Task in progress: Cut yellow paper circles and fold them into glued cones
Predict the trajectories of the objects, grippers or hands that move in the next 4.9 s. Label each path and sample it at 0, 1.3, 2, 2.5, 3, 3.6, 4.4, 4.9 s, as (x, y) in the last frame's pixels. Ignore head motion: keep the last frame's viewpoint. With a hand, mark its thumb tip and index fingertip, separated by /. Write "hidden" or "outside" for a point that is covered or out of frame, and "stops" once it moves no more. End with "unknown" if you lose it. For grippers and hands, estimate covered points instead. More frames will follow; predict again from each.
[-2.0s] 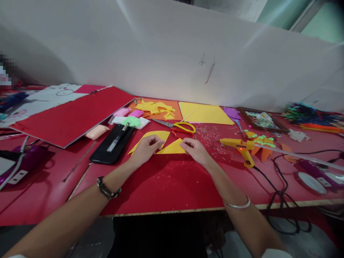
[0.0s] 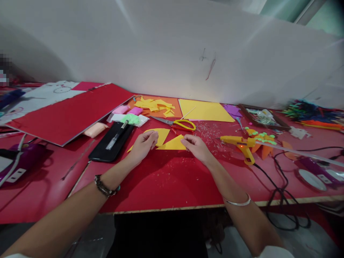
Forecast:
left hand: (159, 132)/(155, 143) (160, 134)/(159, 137) (158, 132)/(157, 140) (154, 129)/(154, 136) (160, 132)/(155, 144) (161, 134)/(160, 138) (170, 147)/(163, 154) (164, 135)/(161, 150)

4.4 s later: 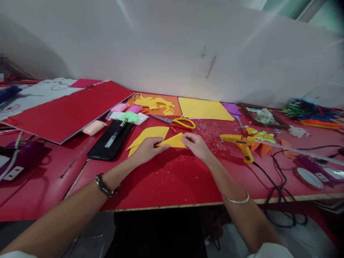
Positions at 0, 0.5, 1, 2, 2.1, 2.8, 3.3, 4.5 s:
folded yellow paper triangle: (175, 142) (175, 139) (174, 138) (157, 132) (157, 132) (145, 109) (154, 84) (161, 91)
scissors with yellow and red handles: (176, 122) (176, 122) (176, 122) (172, 121) (172, 121) (198, 118) (187, 127) (187, 128)
left hand: (170, 145)/(163, 152) (163, 133)/(160, 148) (157, 128)/(159, 142) (161, 132)/(161, 145) (161, 132)/(159, 146) (152, 109)/(148, 127) (158, 83)/(162, 97) (168, 91)/(171, 96)
right hand: (180, 138)/(185, 144) (181, 138)/(186, 145) (182, 138)/(186, 146) (180, 129)/(177, 124) (180, 129)/(177, 123) (187, 130)/(186, 128) (181, 137)/(187, 139) (182, 136)/(186, 138)

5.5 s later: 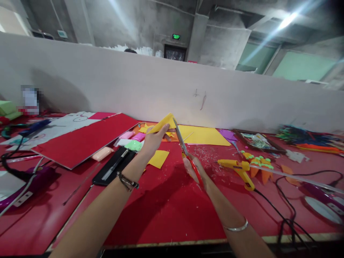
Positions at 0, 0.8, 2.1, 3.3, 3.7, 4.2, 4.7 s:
scissors with yellow and red handles: (185, 152) (185, 153) (183, 154) (185, 155) (186, 155) (184, 157) (188, 162)
fan-shaped yellow paper: (158, 158) (158, 158) (158, 158) (158, 157) (162, 146) (154, 149) (153, 175)
left hand: (169, 124)/(172, 127) (169, 129)/(171, 135) unknown
right hand: (183, 158)/(186, 164) (182, 158)/(185, 163) (182, 160)/(187, 167) (185, 159)/(188, 157) (185, 160)/(189, 157) (184, 159)/(187, 152) (167, 163)/(165, 162)

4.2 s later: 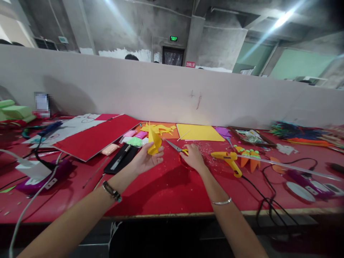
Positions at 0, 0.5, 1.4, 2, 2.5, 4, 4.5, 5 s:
fan-shaped yellow paper: (154, 140) (153, 158) (159, 162) (163, 168) (163, 179) (168, 180) stops
left hand: (157, 142)/(164, 143) (163, 166)/(171, 170) (153, 169)/(150, 157) (157, 187)/(160, 181) (156, 194)/(157, 176) (164, 191)/(165, 194) (166, 190)/(167, 188) (165, 185)/(160, 190)
right hand: (181, 152)/(184, 147) (165, 152)/(164, 152) (156, 189)/(158, 170) (170, 189)/(163, 181) (174, 190)/(170, 191) (188, 185)/(184, 185) (182, 187)/(182, 189) (183, 186)/(183, 189)

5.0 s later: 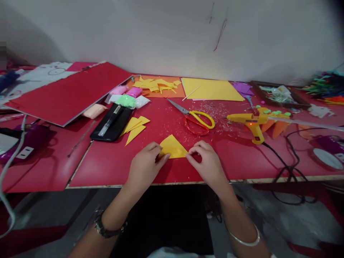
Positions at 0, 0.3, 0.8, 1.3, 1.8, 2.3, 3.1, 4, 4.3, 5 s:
fan-shaped yellow paper: (173, 148) (172, 149) (174, 150) (173, 151) (173, 151) (173, 151) (177, 165) (172, 164) stops
left hand: (168, 153)/(161, 158) (167, 155)/(158, 163) (167, 157)/(159, 164) (165, 158)/(159, 165) (159, 160)/(169, 155) (149, 175)/(168, 166) (170, 187)/(177, 160) (162, 179)/(162, 176) (161, 172)/(153, 176) (160, 170)/(152, 174)
right hand: (189, 154)/(189, 156) (190, 154)/(190, 156) (196, 153)/(192, 153) (187, 154)/(189, 157) (187, 154)/(189, 157) (193, 153)/(195, 155) (177, 190)/(175, 167) (177, 173)/(176, 172) (176, 165)/(182, 171) (176, 162)/(182, 168)

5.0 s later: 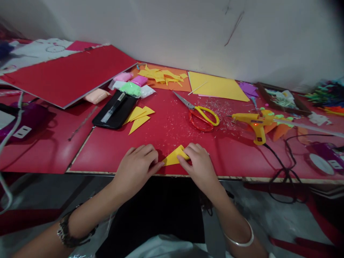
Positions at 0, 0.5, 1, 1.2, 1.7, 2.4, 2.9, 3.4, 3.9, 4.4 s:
fan-shaped yellow paper: (175, 156) (175, 156) (177, 155) (175, 154) (176, 155) (176, 155) (174, 153) (180, 151) stops
left hand: (163, 161)/(155, 165) (158, 163)/(172, 157) (154, 162)/(168, 155) (153, 162)/(170, 154) (155, 165)/(173, 155) (155, 165)/(174, 149) (159, 164)/(178, 146) (163, 180)/(181, 157) (166, 181)/(183, 158) (167, 176)/(181, 152)
right hand: (179, 155)/(185, 161) (179, 154)/(183, 159) (163, 185)/(158, 170) (164, 184)/(160, 166) (179, 174)/(174, 163) (183, 167)/(185, 147) (186, 151)/(178, 145) (192, 149)/(188, 151) (196, 152)/(190, 153) (200, 151)/(188, 150)

